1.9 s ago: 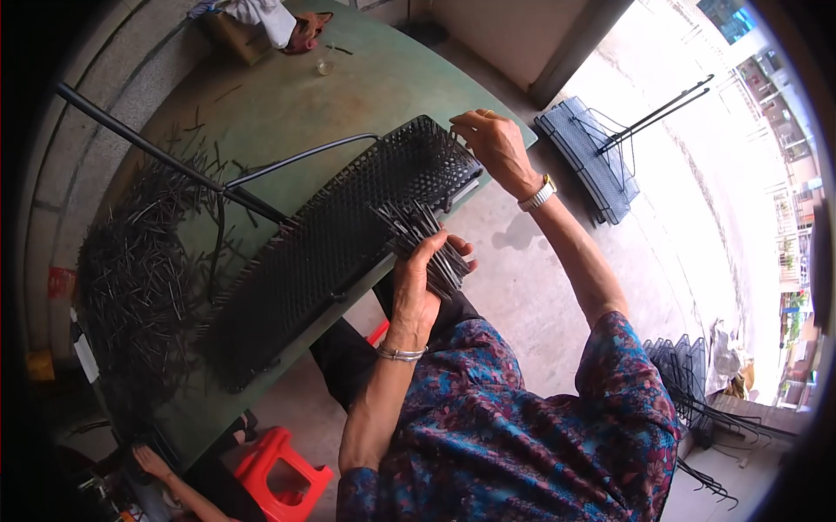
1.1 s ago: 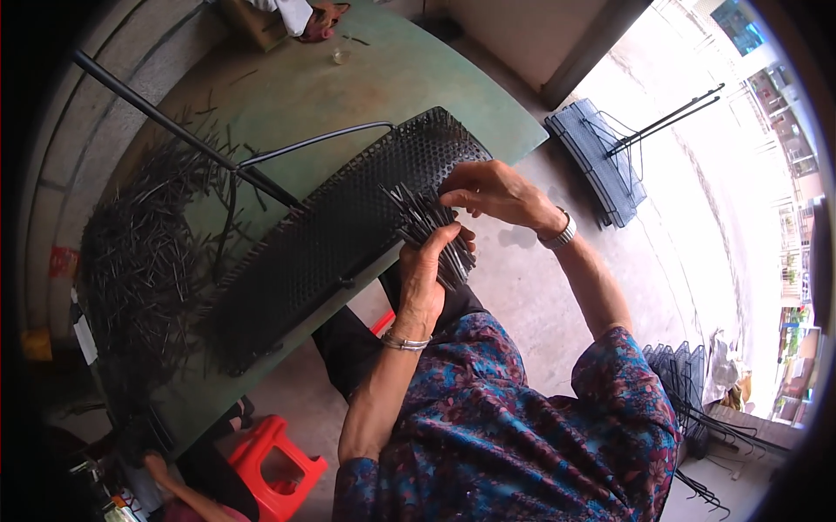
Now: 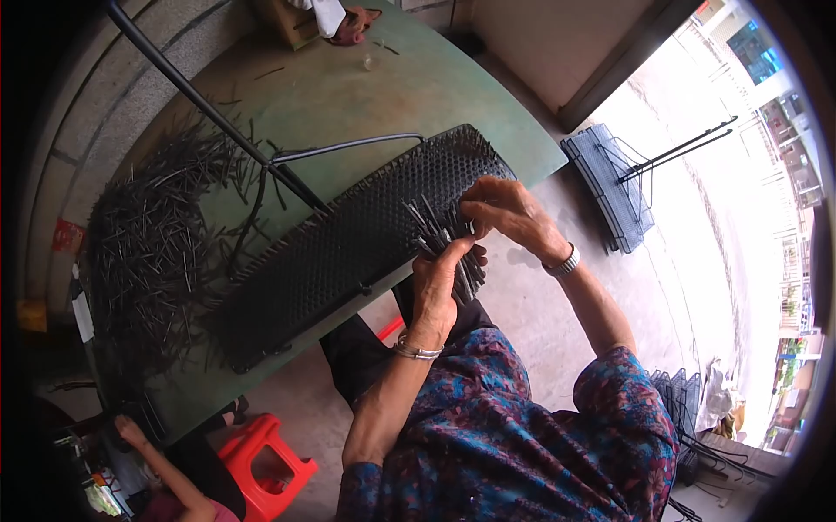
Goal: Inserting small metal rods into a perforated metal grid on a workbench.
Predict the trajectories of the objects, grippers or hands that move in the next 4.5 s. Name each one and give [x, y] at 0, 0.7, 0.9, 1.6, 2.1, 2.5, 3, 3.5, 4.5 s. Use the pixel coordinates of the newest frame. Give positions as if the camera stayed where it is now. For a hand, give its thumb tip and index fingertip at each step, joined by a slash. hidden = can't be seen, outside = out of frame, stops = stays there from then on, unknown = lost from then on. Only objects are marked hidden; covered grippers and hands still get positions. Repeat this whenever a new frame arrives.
small dark metal rod: hidden hidden hidden hidden [484, 212] [483, 143] [458, 140] hidden hidden
right hand: [468, 203]/[466, 204] [475, 210]/[474, 212] [478, 211]/[479, 209] [483, 194]/[481, 192] [489, 199]/[488, 197] [498, 135]/[496, 136] [473, 122]/[474, 123] [463, 131]/[466, 130] [464, 217]/[462, 213]

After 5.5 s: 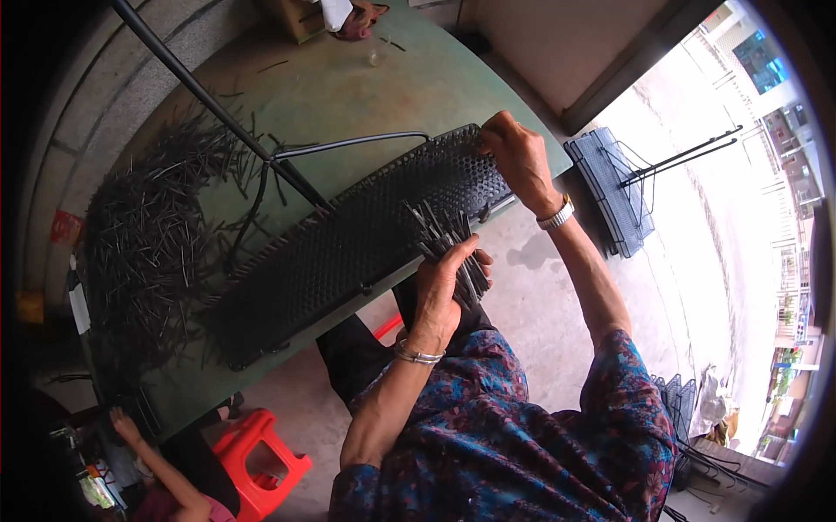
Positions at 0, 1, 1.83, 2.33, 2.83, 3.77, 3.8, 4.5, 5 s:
small dark metal rod: hidden hidden [474, 232] [492, 142] hidden hidden hidden hidden hidden
small dark metal rod: hidden hidden hidden hidden hidden [469, 232] [469, 231] [501, 148] hidden
right hand: [488, 133]/[488, 133] [471, 224]/[470, 223] [479, 214]/[479, 218] [508, 137]/[508, 136] [486, 145]/[484, 140] [474, 215]/[470, 216] [475, 215]/[471, 215] [523, 139]/[520, 137] [509, 149]/[504, 146]

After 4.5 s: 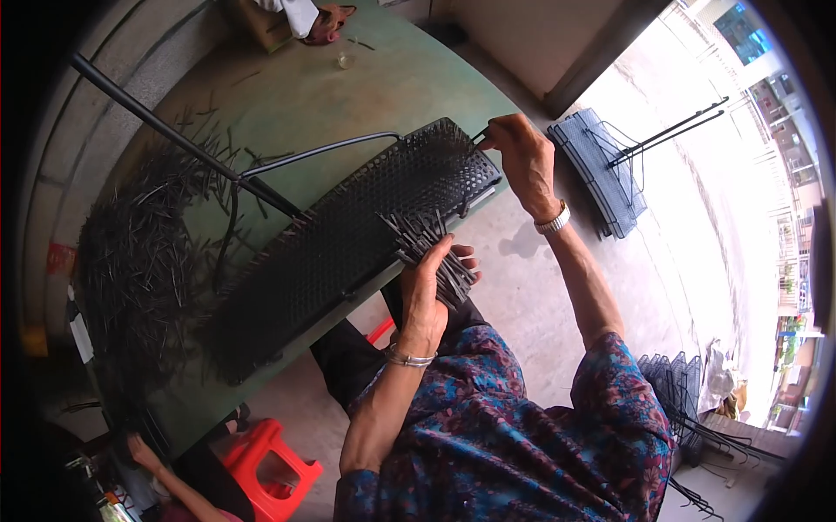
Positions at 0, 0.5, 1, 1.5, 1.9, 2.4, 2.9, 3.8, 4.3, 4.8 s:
right hand: [497, 129]/[494, 127] [483, 140]/[479, 138] [475, 143]/[473, 136] [475, 146]/[477, 135] [458, 220]/[457, 221] [467, 219]/[465, 219] [507, 140]/[511, 139] [496, 140]/[499, 139] [485, 146]/[486, 146] [491, 152]/[490, 150]

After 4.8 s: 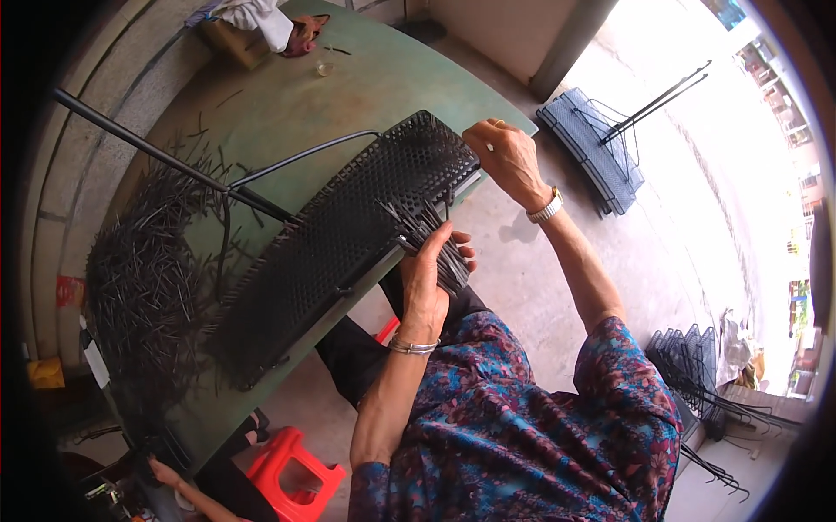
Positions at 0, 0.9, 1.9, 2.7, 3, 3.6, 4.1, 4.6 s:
left hand: [446, 223]/[450, 228] [444, 224]/[449, 222] [440, 225]/[445, 228] [439, 223]/[446, 228] [440, 221]/[449, 225] [449, 224]/[456, 222] [452, 225]/[457, 226] [453, 212]/[457, 210]
right hand: [468, 138]/[468, 136] [445, 204]/[444, 207] [459, 124]/[457, 124] [447, 130]/[444, 124] [452, 138]/[448, 127] [444, 203]/[444, 204] [452, 201]/[448, 202] [471, 172]/[470, 174]

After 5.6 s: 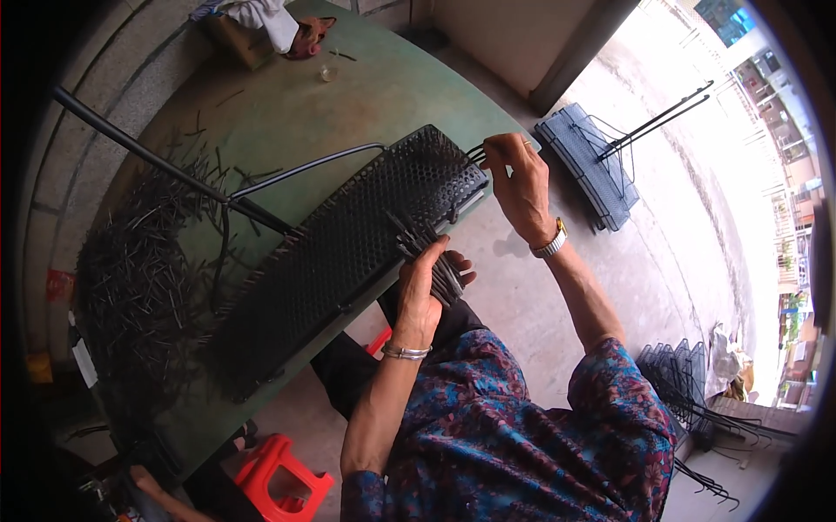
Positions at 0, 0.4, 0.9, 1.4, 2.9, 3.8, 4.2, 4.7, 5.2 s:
bundle of small dark metal rods: [427, 256] [426, 255] [424, 255] [425, 255] [456, 256] [454, 261] [459, 262] [439, 255] [432, 252]
few small dark metal rods: [474, 155] [468, 162] [466, 162] [459, 166] hidden hidden hidden hidden hidden
small dark metal rod: hidden hidden hidden hidden [463, 224] [478, 166] hidden hidden hidden
right hand: [491, 149]/[492, 147] [486, 156]/[486, 153] [486, 155]/[484, 153] [470, 156]/[470, 154] [467, 200]/[464, 200] [491, 158]/[489, 156] [459, 203]/[459, 193] [460, 137]/[460, 134] [421, 132]/[423, 127]

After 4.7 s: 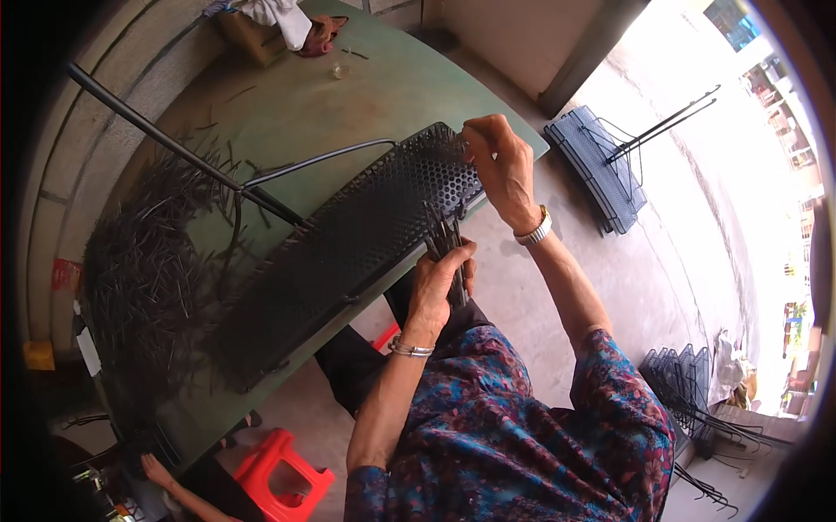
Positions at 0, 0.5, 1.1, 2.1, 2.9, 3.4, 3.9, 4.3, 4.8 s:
bundle of small dark metal rods: [448, 249] [441, 246] [437, 242] [443, 249] [437, 252] [431, 250] [425, 248] [427, 250] [426, 256]
left hand: [472, 245]/[469, 247] [466, 246]/[465, 248] [463, 243]/[463, 244] [468, 252]/[474, 239] [445, 232]/[455, 227] [439, 232]/[447, 231] stops
right hand: [471, 133]/[471, 131] [433, 128]/[435, 124] [419, 139]/[418, 136] [432, 193]/[433, 194] [442, 124]/[444, 124] [427, 140]/[426, 135] [423, 154]/[421, 143] [437, 205]/[437, 208] [460, 141]/[461, 143]

